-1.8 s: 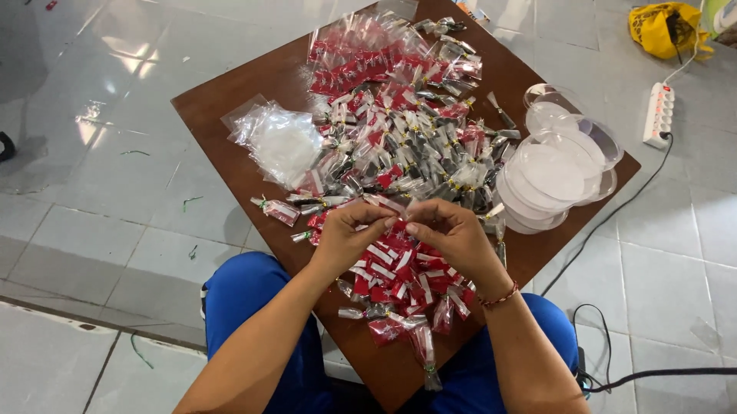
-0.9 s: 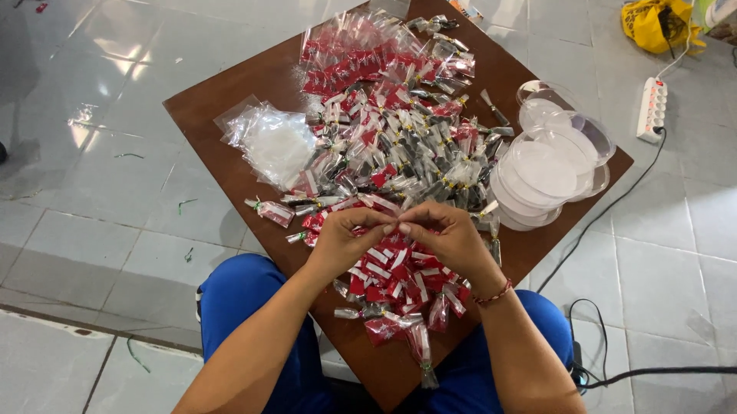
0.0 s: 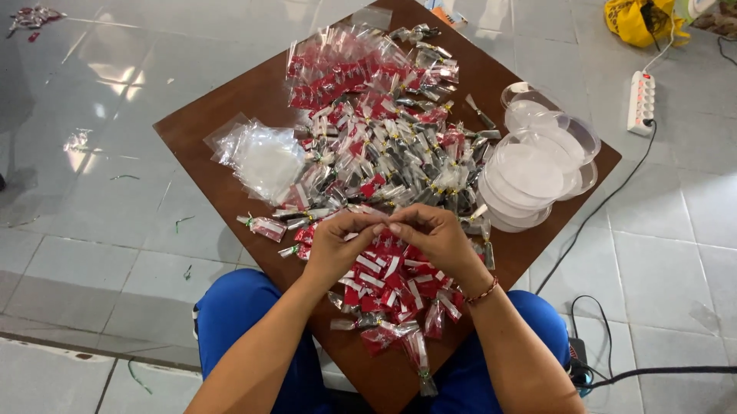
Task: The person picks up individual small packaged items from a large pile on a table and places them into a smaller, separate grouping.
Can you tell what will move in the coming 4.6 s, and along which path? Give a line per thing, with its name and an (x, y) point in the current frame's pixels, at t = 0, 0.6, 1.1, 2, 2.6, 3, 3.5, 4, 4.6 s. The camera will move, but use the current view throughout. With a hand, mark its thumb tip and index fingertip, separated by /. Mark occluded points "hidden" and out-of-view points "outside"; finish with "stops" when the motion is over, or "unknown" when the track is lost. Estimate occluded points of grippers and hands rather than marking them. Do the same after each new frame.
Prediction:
clear plastic bag with red packets: (386, 238) (384, 238) (346, 180) (308, 94) hidden hidden hidden hidden hidden
small clear plastic bag: hidden hidden hidden hidden hidden (271, 156) (279, 161) (384, 238) (389, 235)
left hand: (385, 227)/(385, 217) (390, 234)/(391, 223) (326, 179)/(333, 179) (307, 106)/(298, 93) (319, 178)/(290, 169) (310, 184)/(290, 181) (300, 179)/(300, 175) (377, 242)/(386, 230) (385, 227)/(390, 223)
right hand: (391, 226)/(388, 221) (397, 230)/(398, 220) (408, 209)/(406, 205) (403, 217)/(397, 214) (403, 218)/(401, 213) (403, 218)/(399, 215) (403, 217)/(398, 214) (387, 234)/(385, 222) (408, 209)/(404, 205)

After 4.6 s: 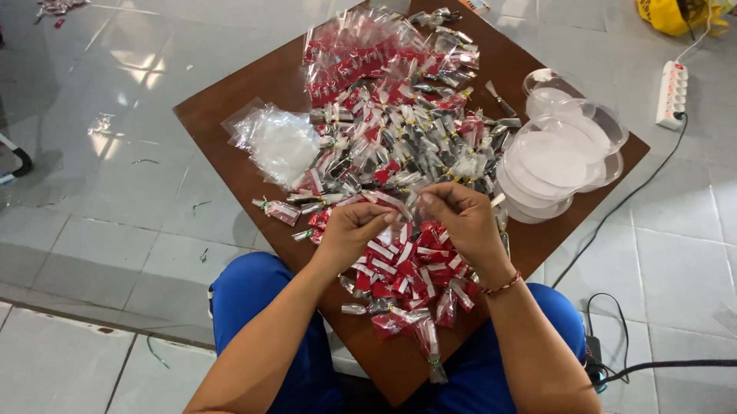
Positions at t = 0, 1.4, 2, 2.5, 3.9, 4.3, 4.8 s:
left hand: (399, 212)/(405, 209) (392, 216)/(398, 202) (391, 215)/(396, 204) (389, 209)/(393, 201) (399, 228)/(401, 182) (395, 225)/(404, 195) (400, 228)/(405, 207)
right hand: (424, 194)/(419, 191) (406, 208)/(412, 201) (406, 206)/(411, 203) (410, 210)/(412, 203) (417, 215)/(391, 200) (418, 210)/(387, 209) (413, 220)/(400, 210)

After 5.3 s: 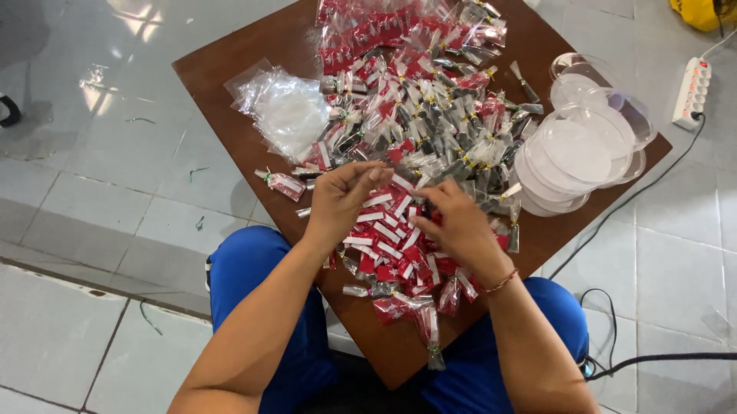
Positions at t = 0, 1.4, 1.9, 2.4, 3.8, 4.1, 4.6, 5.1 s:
small clear plastic bag: (398, 186) (407, 193) (412, 194) (413, 195) (418, 185) (420, 191) (420, 193) (418, 198)
small red and white packet: hidden (437, 188) (450, 172) (448, 177) (429, 192) (420, 195) (419, 198) (415, 204)
left hand: (380, 171)/(390, 164) (403, 191)/(399, 176) (406, 197)/(403, 182) (407, 198)/(405, 182) (394, 185)/(398, 162) (407, 198)/(413, 188) (406, 198)/(413, 185) (412, 207)/(416, 189)
right hand: (415, 219)/(415, 197) (445, 181)/(452, 174) (470, 171)/(475, 168) (456, 184)/(466, 169) (441, 191)/(444, 189) (435, 192)/(434, 191) (432, 198)/(429, 196) (421, 206)/(424, 200)

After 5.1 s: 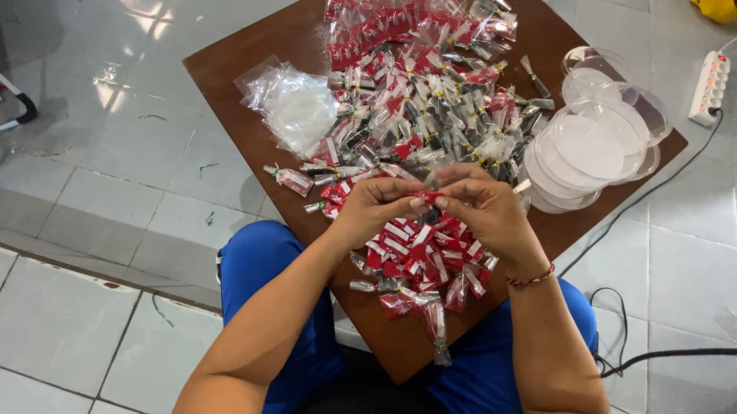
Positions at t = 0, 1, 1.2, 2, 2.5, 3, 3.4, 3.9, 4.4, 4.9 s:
small clear plastic bag: (428, 193) (417, 170) (418, 172) (426, 179) (431, 189) (434, 192) (430, 196) (436, 194) (429, 198) (426, 198)
small red and white packet: (425, 199) (401, 171) (401, 174) (409, 181) (415, 190) (418, 197) (421, 201) stops
small red and white packet: hidden hidden (456, 180) (461, 163) (442, 175) (432, 184) (423, 187) (431, 185) (420, 190) (417, 190)
left hand: (422, 202)/(426, 184) (397, 171)/(400, 160) (396, 171)/(401, 161) (407, 182)/(410, 170) (415, 191)/(418, 177) (417, 195)/(419, 179) (418, 200)/(422, 184) (416, 202)/(419, 185) (420, 205)/(423, 189) (422, 199)/(426, 185)
right hand: (432, 201)/(434, 195) (449, 210)/(451, 208) (472, 175)/(472, 171) (474, 168)/(478, 157) (459, 179)/(471, 169) (450, 189)/(458, 178) (442, 192)/(446, 179) (451, 187)/(456, 174) (441, 195)/(445, 181) (436, 193)/(439, 182)

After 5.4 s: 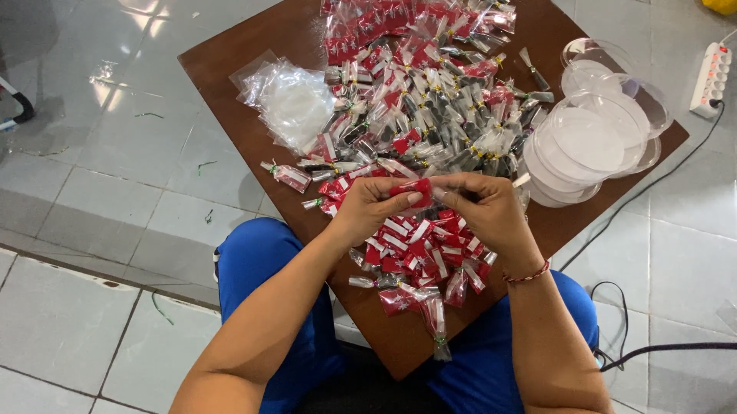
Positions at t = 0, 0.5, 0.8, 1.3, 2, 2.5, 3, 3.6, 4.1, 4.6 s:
small clear plastic bag: (424, 194) (422, 193) (407, 171) (398, 159) (401, 162) (402, 161) (404, 165) (406, 173) (409, 177) (411, 182)
small red and white packet: hidden hidden hidden hidden hidden (430, 205) (461, 169) (475, 152) (474, 149) (457, 161)
left hand: (419, 196)/(423, 181) (416, 191)/(420, 177) (395, 168)/(398, 161) (386, 161)/(388, 154) (390, 164)/(393, 156) (392, 164)/(394, 156) (392, 166)/(393, 158) (398, 171)/(400, 162) (403, 174)/(405, 165) (405, 177)/(407, 168)
right hand: (431, 192)/(427, 178) (440, 194)/(429, 186) (458, 180)/(458, 172) (427, 235)/(420, 220) (421, 239)/(418, 226) (431, 216)/(435, 207) (461, 172)/(461, 161) (476, 162)/(484, 148) (486, 157)/(487, 143) (470, 164)/(476, 155)

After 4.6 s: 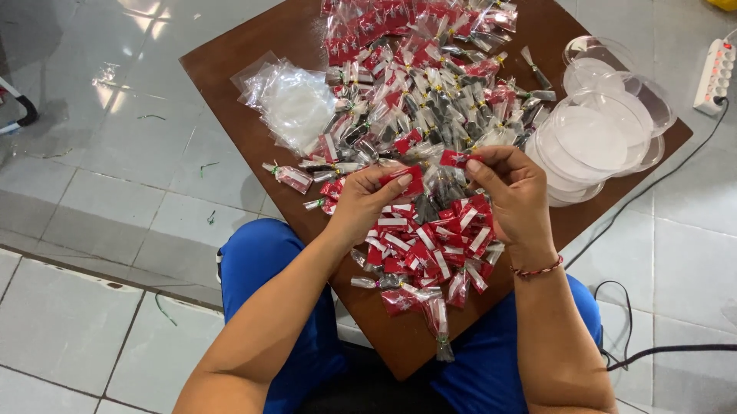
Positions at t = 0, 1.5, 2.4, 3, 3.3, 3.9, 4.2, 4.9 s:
small clear plastic bag: (412, 181) (429, 193) (436, 194) (436, 193) (438, 191) (438, 196) (437, 192) (434, 200)
small red and white packet: (458, 160) (437, 178) (435, 181) (433, 181) (435, 179) (434, 185) (433, 181) (431, 191)
left hand: (406, 176)/(408, 167) (419, 195)/(425, 184) (417, 193)/(427, 182) (418, 195)/(423, 180) (421, 192)/(428, 180) (422, 197)/(426, 185) (423, 195)/(428, 184) (424, 202)/(428, 185)
right hand: (472, 162)/(478, 154) (447, 180)/(457, 171) (450, 182)/(449, 159) (446, 183)/(447, 166) (450, 180)/(448, 164) (450, 183)/(448, 166) (450, 187)/(445, 167) (446, 189)/(438, 181)

